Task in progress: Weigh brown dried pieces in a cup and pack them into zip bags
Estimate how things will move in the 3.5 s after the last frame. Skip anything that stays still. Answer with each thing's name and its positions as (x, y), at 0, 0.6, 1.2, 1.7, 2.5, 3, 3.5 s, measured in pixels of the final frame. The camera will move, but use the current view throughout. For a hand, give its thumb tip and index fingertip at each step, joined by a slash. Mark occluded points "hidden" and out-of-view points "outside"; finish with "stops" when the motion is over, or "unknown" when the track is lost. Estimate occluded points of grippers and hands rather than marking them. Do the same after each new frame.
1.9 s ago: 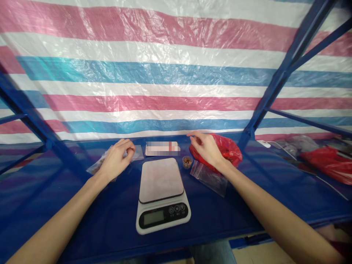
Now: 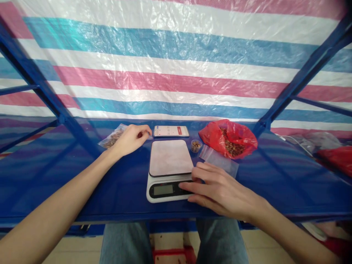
small cup of brown dried pieces: (196, 146) (196, 146) (196, 146) (196, 146) (195, 139) (174, 151) (174, 151)
left hand: (146, 134)/(151, 137) (148, 135)/(152, 139) (153, 137)/(160, 138) (152, 138)/(161, 136) (150, 137)/(158, 135) (149, 137)/(157, 136) (146, 135)/(153, 138)
right hand: (190, 195)/(180, 186) (198, 187)/(192, 192) (203, 143)/(195, 142) (202, 188)/(193, 186) (192, 144)/(191, 118) (184, 147)/(179, 122) (223, 134)/(217, 132)

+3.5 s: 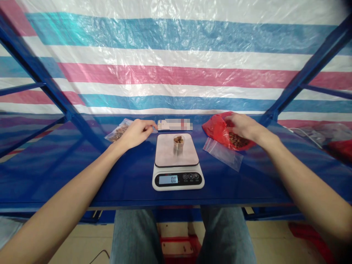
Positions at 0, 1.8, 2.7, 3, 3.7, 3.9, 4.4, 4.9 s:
right hand: (227, 128)/(221, 126) (232, 120)/(226, 123) (176, 135)/(173, 139) (199, 143)/(198, 144) (184, 135)/(183, 138) (188, 132)/(184, 133) (232, 129)/(220, 130) (230, 124)/(223, 126)

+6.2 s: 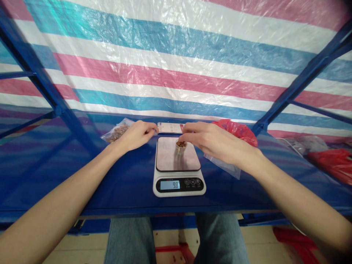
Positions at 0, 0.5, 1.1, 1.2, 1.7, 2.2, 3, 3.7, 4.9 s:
right hand: (190, 142)/(180, 147) (191, 131)/(182, 135) (218, 123)/(207, 122) (239, 119)/(231, 120) (221, 133)/(214, 135) (228, 125)/(221, 126) (189, 140)/(180, 148) (194, 126)/(187, 130) (220, 131)/(212, 131)

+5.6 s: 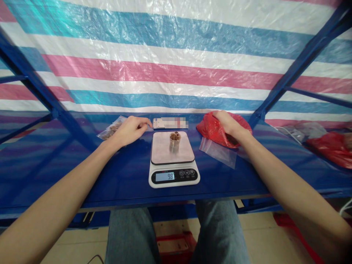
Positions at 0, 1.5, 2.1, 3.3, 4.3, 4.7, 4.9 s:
right hand: (213, 123)/(213, 125) (175, 131)/(172, 134) (177, 129)/(172, 134) (212, 126)/(210, 129) (223, 115)/(224, 114) (221, 120)/(220, 119) (222, 115)/(223, 115)

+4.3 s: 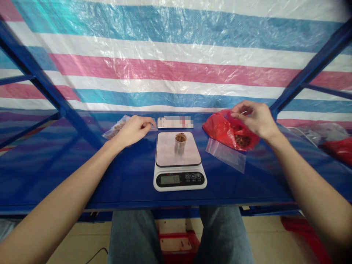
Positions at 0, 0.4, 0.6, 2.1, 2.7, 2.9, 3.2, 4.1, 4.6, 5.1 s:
small brown dried piece: hidden hidden hidden (189, 139) (193, 146) (193, 146) (192, 145) (194, 142) hidden hidden
right hand: (231, 114)/(233, 114) (229, 120)/(229, 119) (231, 115)/(232, 115) (181, 133)/(181, 128) (189, 129)/(187, 129) (193, 142)/(193, 141) (193, 144)/(193, 145) (194, 140)/(196, 140) (199, 136)/(202, 139) (232, 123)/(233, 124)

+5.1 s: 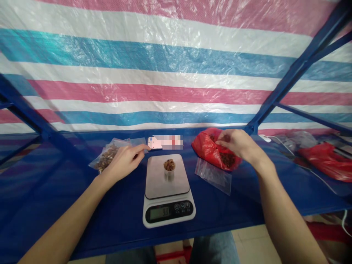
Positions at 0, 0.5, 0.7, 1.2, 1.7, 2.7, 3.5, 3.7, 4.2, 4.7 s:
empty clear zip bag: (137, 144) (137, 144) (137, 144) (137, 144) (132, 145) (144, 132) (152, 137) (153, 138) (153, 143) hidden
left hand: (142, 151)/(150, 151) (143, 152)/(152, 150) (142, 150)/(150, 146) (119, 146)/(125, 144) (120, 160)/(124, 147) (155, 149)/(142, 115) (157, 138)/(159, 126) (157, 140)/(161, 131) (159, 144)/(162, 136) (152, 148)/(165, 139)
right hand: (217, 142)/(219, 143) (217, 137)/(210, 139) (210, 136)/(201, 137) (195, 146)/(186, 145) (162, 141)/(154, 141) (132, 135)/(147, 137) (170, 137)/(155, 139) (168, 141)/(156, 146) (166, 145)/(155, 150) (164, 157)/(152, 153)

